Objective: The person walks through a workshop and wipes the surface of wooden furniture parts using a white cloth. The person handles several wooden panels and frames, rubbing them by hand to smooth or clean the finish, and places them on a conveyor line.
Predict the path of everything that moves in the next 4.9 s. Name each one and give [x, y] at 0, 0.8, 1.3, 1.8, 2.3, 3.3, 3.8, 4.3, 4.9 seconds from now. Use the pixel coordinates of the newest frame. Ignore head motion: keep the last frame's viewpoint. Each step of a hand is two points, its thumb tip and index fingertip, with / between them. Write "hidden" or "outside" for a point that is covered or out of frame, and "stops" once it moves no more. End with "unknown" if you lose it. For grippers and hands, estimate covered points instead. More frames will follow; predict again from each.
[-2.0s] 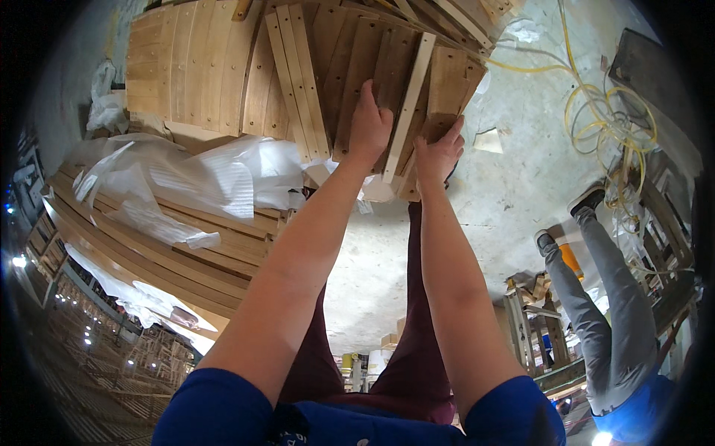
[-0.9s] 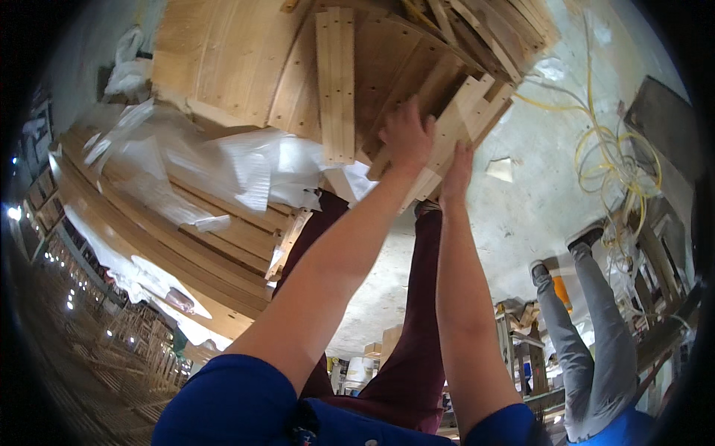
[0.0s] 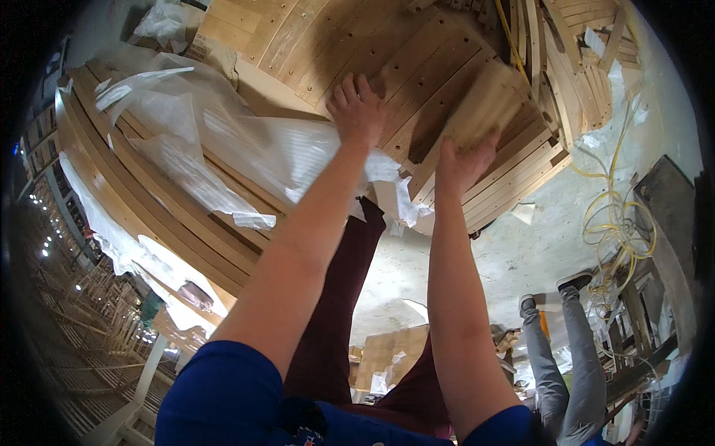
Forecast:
bundle of wooden slats: [497, 162] [496, 146] [496, 146] [496, 164] [498, 164] [501, 170] [545, 363] [603, 421] hidden
left hand: [388, 101]/[358, 71] [371, 71]/[345, 47] [345, 67]/[318, 44] [411, 144]/[394, 113] [442, 138]/[437, 119] [491, 183]/[481, 141] [515, 425]/[553, 409] outside unknown
right hand: [450, 139]/[499, 125] [421, 107]/[426, 99] [378, 81]/[424, 73] [514, 203]/[525, 197] [554, 220]/[549, 213] [535, 194]/[517, 182] [525, 331]/[516, 308] [593, 408]/[598, 387] unknown

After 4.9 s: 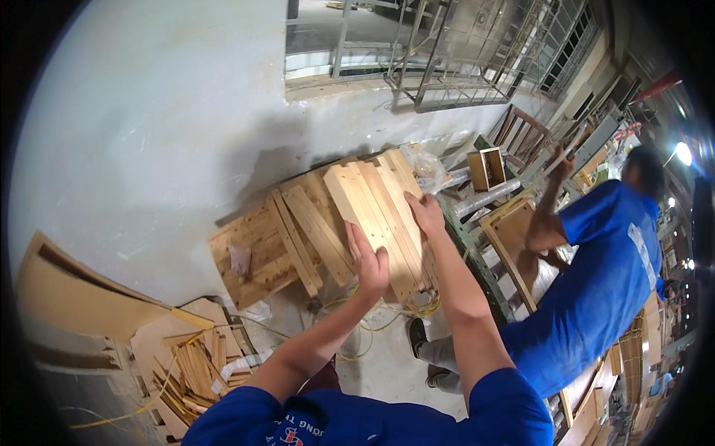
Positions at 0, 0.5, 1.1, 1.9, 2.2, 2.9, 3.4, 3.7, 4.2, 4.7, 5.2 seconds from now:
bundle of wooden slats: [380, 223] [371, 202] stops
left hand: [385, 250]/[357, 225] [360, 225]/[339, 215] [386, 231]/[374, 211] outside outside outside outside outside outside [286, 393]/[284, 389] [241, 256]/[231, 256]
right hand: [409, 196]/[422, 202] [443, 214]/[448, 214] [419, 241]/[424, 238] outside outside outside outside outside outside outside outside

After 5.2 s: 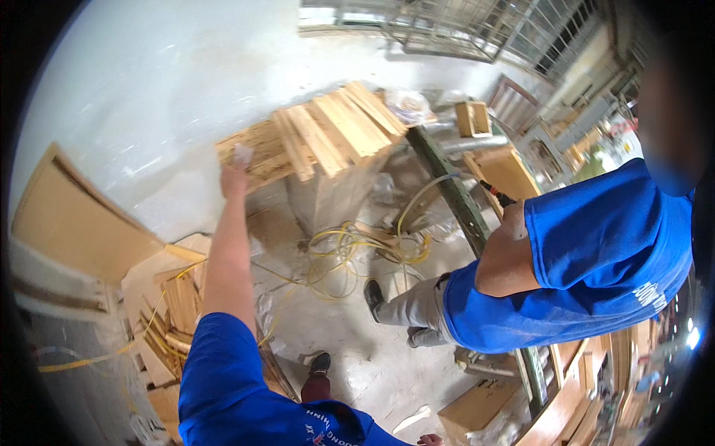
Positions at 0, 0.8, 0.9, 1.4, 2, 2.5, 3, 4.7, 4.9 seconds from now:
small white packet: [242, 155] [433, 430] outside outside hidden hidden hidden hidden hidden
left hand: [244, 163]/[235, 166] [402, 414]/[403, 411] outside outside outside unknown
right hand: [422, 431]/[418, 436] outside outside outside outside unknown

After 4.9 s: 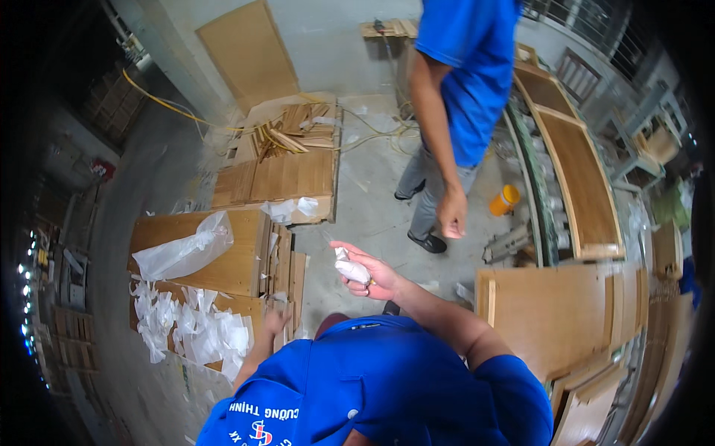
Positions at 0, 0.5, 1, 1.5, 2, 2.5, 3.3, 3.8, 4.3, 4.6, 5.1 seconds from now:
small white packet: [352, 268] [348, 157] [373, 92] [380, 56] [392, 27] [423, 20] [427, 28] [438, 34] [438, 34] [435, 31] [434, 27]
left hand: [292, 312]/[284, 316] [280, 251]/[278, 256] [362, 87]/[369, 82] [374, 51]/[373, 50] [386, 19]/[384, 18] [410, 17]/[411, 19] [427, 28]/[429, 29] [441, 33]/[444, 32] [443, 31]/[442, 31] [441, 30]/[438, 32] [443, 18]/[443, 21]
right hand: [350, 254]/[333, 252] [346, 148]/[334, 150] [378, 91]/[368, 92] [383, 56]/[375, 55] [395, 28]/[390, 29] [425, 21]/[426, 20] [422, 79]/[427, 84] [393, 105]/[399, 114] [386, 128]/[392, 137] [374, 124]/[377, 133] [366, 138]/[367, 146]

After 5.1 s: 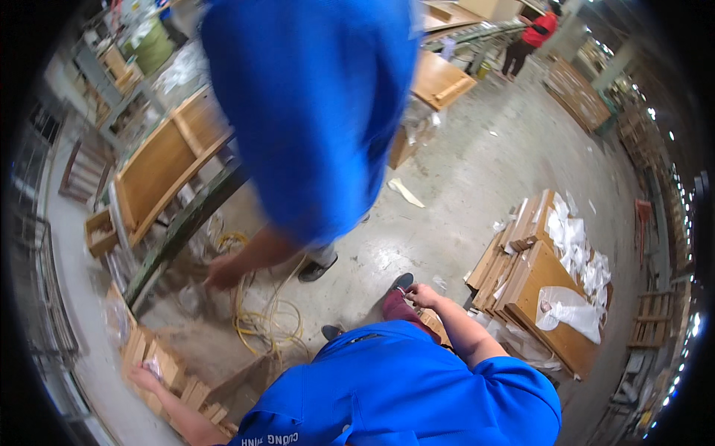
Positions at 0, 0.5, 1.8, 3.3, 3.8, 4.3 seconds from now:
small white packet: hidden hidden hidden hidden [482, 46] [505, 49]
left hand: [127, 359]/[132, 358] [298, 312]/[290, 315] [493, 77]/[493, 82] [540, 99]/[544, 107] [541, 103]/[545, 106] [537, 114]/[536, 117]
right hand: [406, 297]/[406, 293] [474, 262]/[472, 262] [546, 164]/[545, 166] [474, 50]/[475, 49] [479, 42]/[480, 43] [506, 46]/[502, 45]

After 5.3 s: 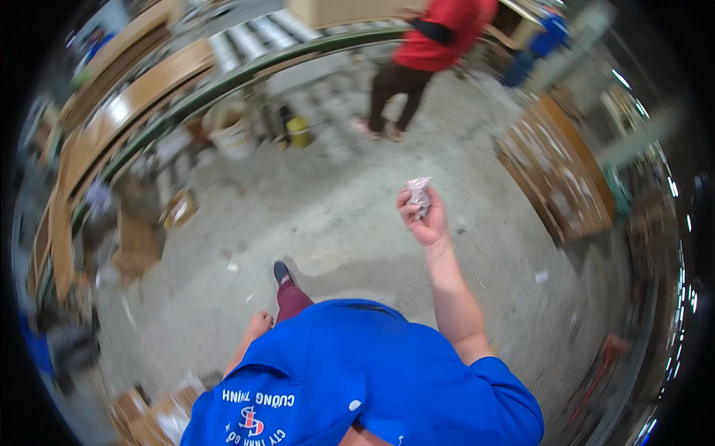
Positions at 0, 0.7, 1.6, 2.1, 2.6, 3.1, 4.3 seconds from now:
small white packet: [419, 196] [554, 245] [575, 189] [580, 157] [571, 129] [558, 117] [553, 109]
left hand: [274, 312]/[274, 316] [416, 206]/[404, 206] [486, 174]/[479, 175] [522, 130]/[516, 131] [523, 141]/[519, 143] [505, 111]/[503, 115] [514, 125]/[514, 127]
right hand: [428, 187]/[411, 180] [560, 245]/[556, 237] [579, 191]/[576, 185] [584, 155]/[579, 151] [574, 127]/[569, 124] [562, 116]/[559, 115] [551, 105]/[552, 108]

